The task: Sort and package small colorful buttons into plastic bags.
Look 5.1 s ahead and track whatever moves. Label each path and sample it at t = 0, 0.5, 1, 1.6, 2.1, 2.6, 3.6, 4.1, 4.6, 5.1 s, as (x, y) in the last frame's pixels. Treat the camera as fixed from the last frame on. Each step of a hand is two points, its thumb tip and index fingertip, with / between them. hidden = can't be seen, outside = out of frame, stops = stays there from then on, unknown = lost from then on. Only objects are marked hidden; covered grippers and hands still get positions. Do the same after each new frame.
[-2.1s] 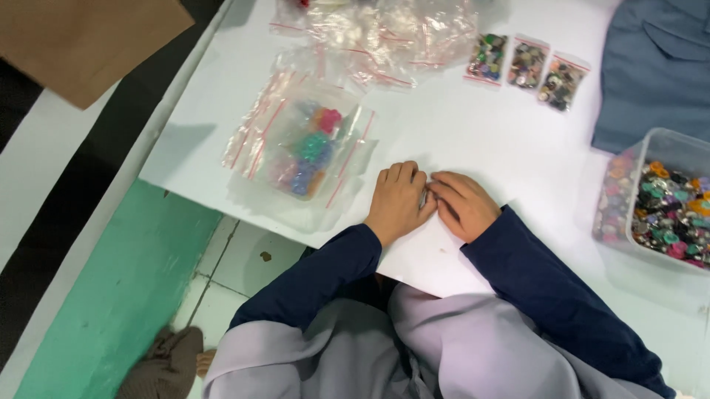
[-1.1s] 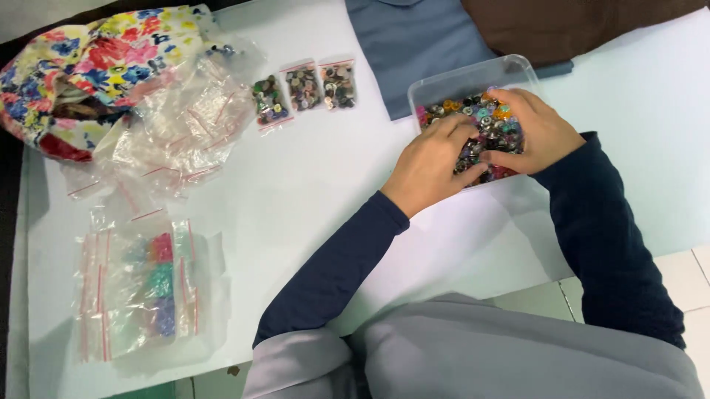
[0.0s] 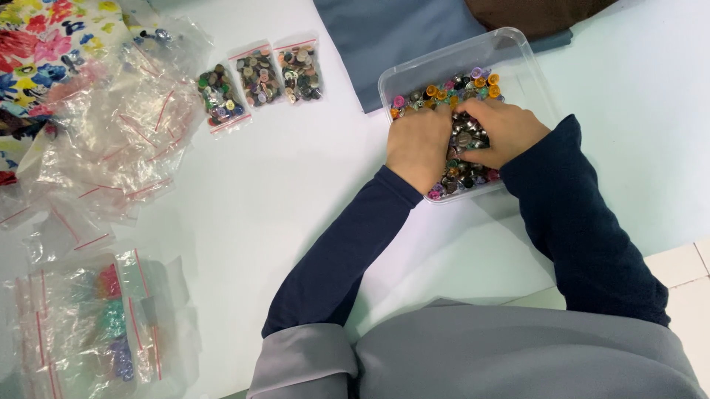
teal translucent button: hidden hidden hidden hidden hidden hidden hidden hidden (404, 100) (340, 147)
teal translucent button: hidden hidden hidden hidden hidden hidden hidden (468, 152) (474, 121) (456, 96)
bunch of mixed colorful buttons: (466, 133) (471, 103) (470, 127) (469, 134) (468, 108) (470, 113) (461, 138) (448, 146) stops
left hand: (429, 143)/(437, 124) (436, 121)/(449, 105) (464, 185)/(461, 89) (431, 148)/(455, 101) (438, 109)/(467, 93) (461, 140)/(474, 83) (444, 127)/(443, 123) (436, 124)/(446, 108) (416, 100)/(411, 89) (315, 167)/(317, 147)
right hand: (461, 155)/(457, 110) (482, 110)/(477, 83) (456, 169)/(459, 80) (458, 159)/(453, 101) (473, 112)/(473, 87) (473, 118)/(474, 77) (463, 152)/(461, 133) (473, 162)/(464, 147) (461, 133)/(464, 124) (460, 103)/(460, 91)

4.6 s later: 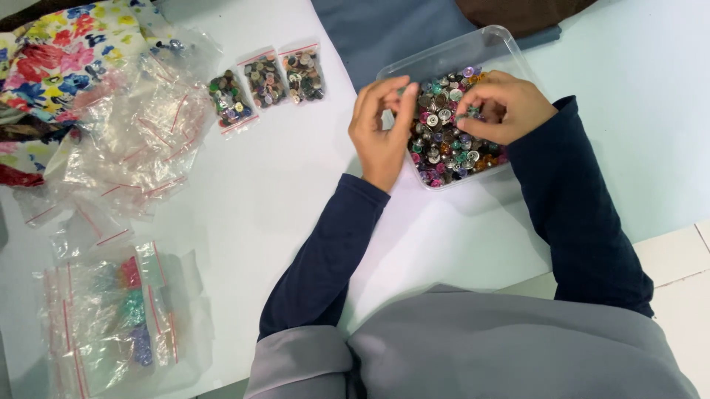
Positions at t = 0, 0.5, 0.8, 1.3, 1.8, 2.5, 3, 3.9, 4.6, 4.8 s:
teal translucent button: (401, 91) (342, 141) (317, 162) (327, 174) stops
teal translucent button: (470, 112) (451, 87) (319, 195) (350, 156) stops
bunch of mixed colorful buttons: (453, 131) (453, 131) (453, 131) (453, 131) (453, 131) (453, 131) (453, 131) (455, 115) (447, 98) (448, 95)
left hand: (412, 90)/(407, 80) (319, 160)/(320, 142) (319, 170)/(322, 154) (335, 174)/(322, 175) (334, 171)/(322, 169) (339, 173)/(322, 160) (400, 179)/(397, 162) (439, 106)/(431, 103) (434, 98)/(448, 88) (439, 101)/(452, 89)
right hand: (459, 124)/(461, 116) (455, 94)/(455, 82) (319, 197)/(310, 187) (353, 161)/(350, 152) (352, 160)/(353, 152) (334, 189)/(328, 170) (439, 111)/(444, 65) (448, 127)/(455, 101) (444, 111)/(451, 94) (455, 107)/(448, 93)

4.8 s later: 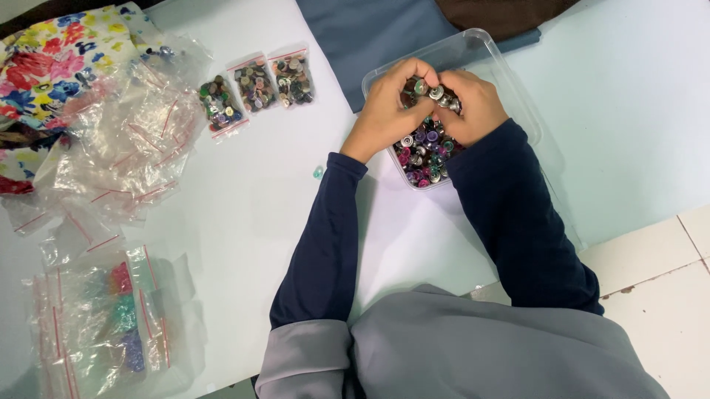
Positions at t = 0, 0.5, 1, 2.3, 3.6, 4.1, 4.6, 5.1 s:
teal translucent button: (318, 172) (318, 172) (318, 172) (318, 172) (318, 172) (318, 172) (302, 176) (298, 174)
teal translucent button: (338, 159) (338, 159) (338, 159) (338, 159) hidden hidden (320, 164) (319, 163)
bunch of mixed colorful buttons: (429, 95) (426, 102) (436, 128) stops
left hand: (422, 102)/(433, 90) (416, 84)/(434, 75) (426, 91)/(425, 77) (425, 87)/(429, 74) (283, 180)/(280, 177) (285, 178)/(279, 180) (302, 183)/(293, 175) (300, 186)/(292, 170)
right hand: (439, 108)/(432, 94) (427, 100)/(436, 104) (416, 147)/(417, 112) (443, 82)/(438, 83) (305, 185)/(297, 179) (306, 177)/(295, 168) (323, 169)/(320, 161) (344, 165)/(331, 150)

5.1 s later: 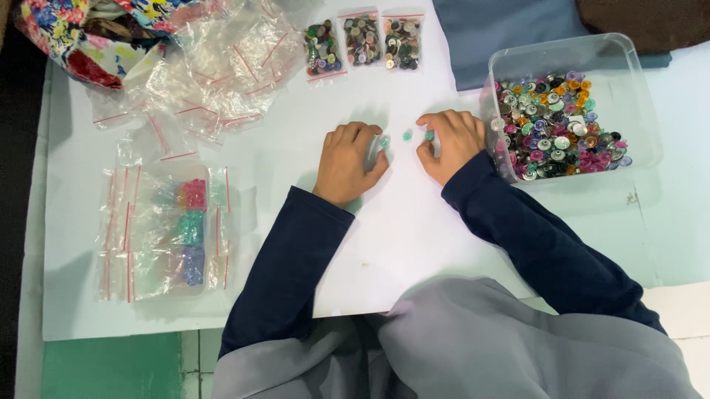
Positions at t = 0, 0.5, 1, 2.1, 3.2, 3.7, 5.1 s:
bunch of mixed colorful buttons: (552, 126) (552, 126) (552, 126) (552, 126) (540, 126) (545, 125) (570, 113)
left hand: (383, 152)/(379, 135) (370, 153)/(369, 137) (382, 144)/(376, 135) (361, 150)/(355, 137) (516, 157)/(525, 115) (513, 136)/(516, 129) (537, 108)/(557, 68)
right hand: (428, 144)/(421, 126) (418, 144)/(417, 125) (407, 137)/(408, 129) (425, 137)/(423, 119) (512, 159)/(517, 94) (519, 144)/(529, 106) (583, 85)/(590, 60)

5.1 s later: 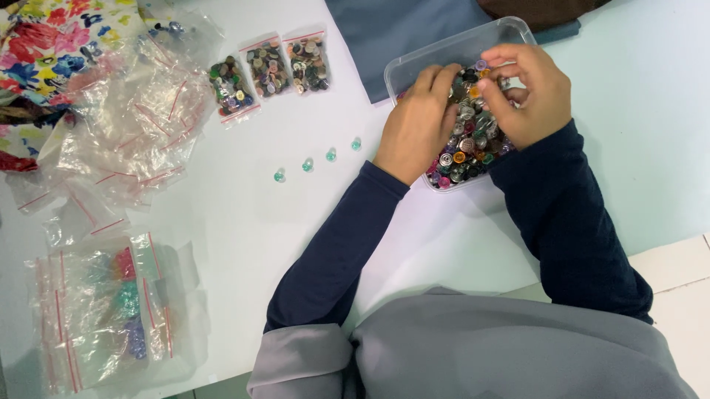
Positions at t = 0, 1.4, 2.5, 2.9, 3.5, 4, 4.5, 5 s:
teal translucent button: hidden (448, 105) hidden hidden (327, 171) (333, 171) (333, 169) hidden
teal translucent button: hidden hidden hidden (471, 116) (354, 153) (362, 154) hidden hidden
bunch of mixed colorful buttons: (468, 120) (459, 135) stops
left hand: (451, 109)/(458, 67) (451, 114)/(452, 101) (430, 101)/(437, 86) (378, 162)/(383, 156) (339, 170)/(335, 165) (346, 168)/(334, 166) (350, 174)/(333, 148) (343, 172)/(339, 148)
right hand: (485, 82)/(484, 56) (479, 145)/(471, 118) (464, 142)/(458, 128) (467, 123)/(470, 107) (369, 149)/(349, 138) (370, 154)/(365, 136) (370, 161)/(344, 136) (376, 155)/(356, 138)

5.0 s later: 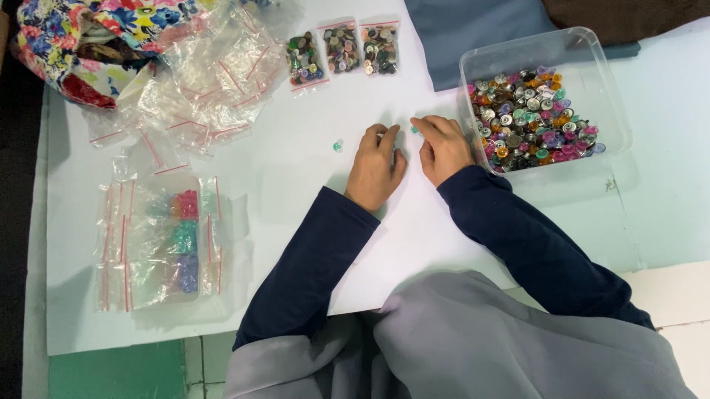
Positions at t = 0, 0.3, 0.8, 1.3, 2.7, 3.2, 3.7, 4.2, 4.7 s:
teal translucent button: hidden hidden hidden hidden hidden (516, 119) (525, 94) (417, 134) (365, 142)
left hand: (396, 151)/(397, 128) (393, 152)/(398, 129) (392, 151)/(398, 128) (399, 154)/(403, 131) (517, 109)/(523, 102) (505, 88)/(516, 77) (517, 100)/(529, 75) (400, 141)/(410, 126) (336, 149)/(334, 144)
right hand: (427, 142)/(412, 122) (427, 144)/(408, 127) (424, 138)/(409, 122) (408, 156)/(397, 141) (539, 107)/(529, 94) (520, 122)/(513, 110) (527, 98)/(528, 88) (424, 137)/(422, 129) (370, 153)/(366, 150)

